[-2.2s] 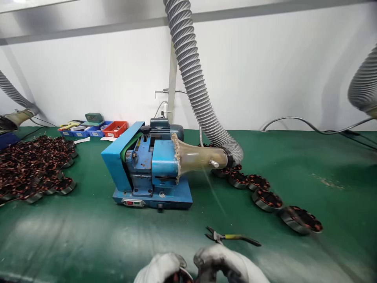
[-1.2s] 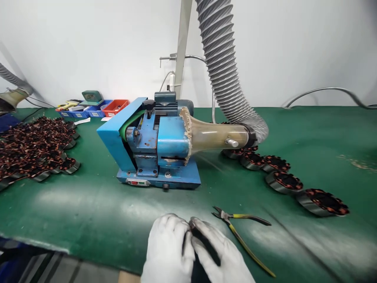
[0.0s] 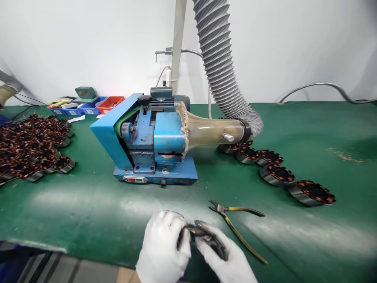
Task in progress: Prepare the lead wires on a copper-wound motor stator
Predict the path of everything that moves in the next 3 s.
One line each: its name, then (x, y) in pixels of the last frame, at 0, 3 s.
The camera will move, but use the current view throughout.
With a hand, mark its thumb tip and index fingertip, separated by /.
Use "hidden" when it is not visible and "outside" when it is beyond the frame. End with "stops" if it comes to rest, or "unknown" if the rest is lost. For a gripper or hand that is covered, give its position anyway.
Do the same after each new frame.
right hand: (196, 239)/(193, 227) (244, 196)/(232, 211)

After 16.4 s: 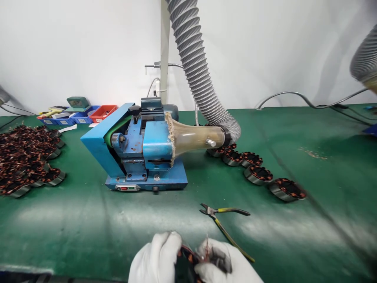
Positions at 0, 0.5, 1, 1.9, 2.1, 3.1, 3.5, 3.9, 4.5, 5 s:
copper-wound motor stator with lead wires: hidden hidden (188, 258) (184, 242) (181, 250) (184, 257) (183, 257) (182, 252) (181, 255) (187, 249)

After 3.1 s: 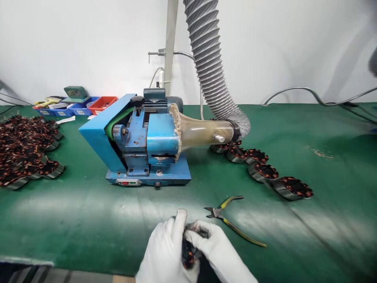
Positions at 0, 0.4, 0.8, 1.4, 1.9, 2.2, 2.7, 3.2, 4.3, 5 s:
copper-wound motor stator with lead wires: (187, 253) (185, 253) (185, 248) (184, 250) (189, 244) hidden hidden hidden (208, 251) (205, 258)
left hand: (182, 253)/(182, 211) (181, 259)/(184, 215) (182, 256)/(189, 215) (181, 256)/(187, 217) (177, 257)/(191, 221) (186, 249)/(192, 232) (195, 252)/(198, 243) (201, 264)/(205, 261) (204, 251)/(210, 247) (203, 249)/(206, 231)
right hand: (181, 234)/(191, 241) (210, 208)/(205, 210) (184, 218)/(191, 231) unknown

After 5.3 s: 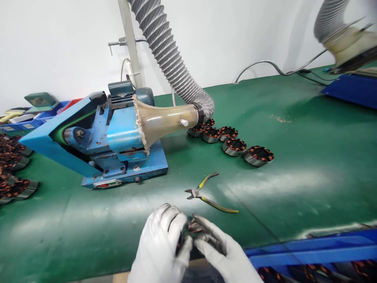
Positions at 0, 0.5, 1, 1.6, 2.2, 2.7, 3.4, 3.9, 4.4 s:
copper-wound motor stator with lead wires: (184, 235) (184, 234) (177, 229) (174, 233) (179, 243) (179, 243) (178, 249) stops
left hand: (184, 237)/(186, 218) (182, 237)/(187, 228) (179, 236)/(186, 222) (178, 233)/(177, 210) (185, 227)/(184, 234) (184, 224)/(185, 236) (187, 230)/(180, 243) (184, 232)/(181, 243) (189, 229)/(180, 242)
right hand: (196, 237)/(190, 216) (187, 236)/(185, 228) (189, 233)/(183, 217) (179, 222)/(183, 228) (186, 218)/(190, 228) (187, 217)/(187, 219) (189, 223)/(190, 227) (187, 234)/(186, 222) (187, 221)/(194, 230)

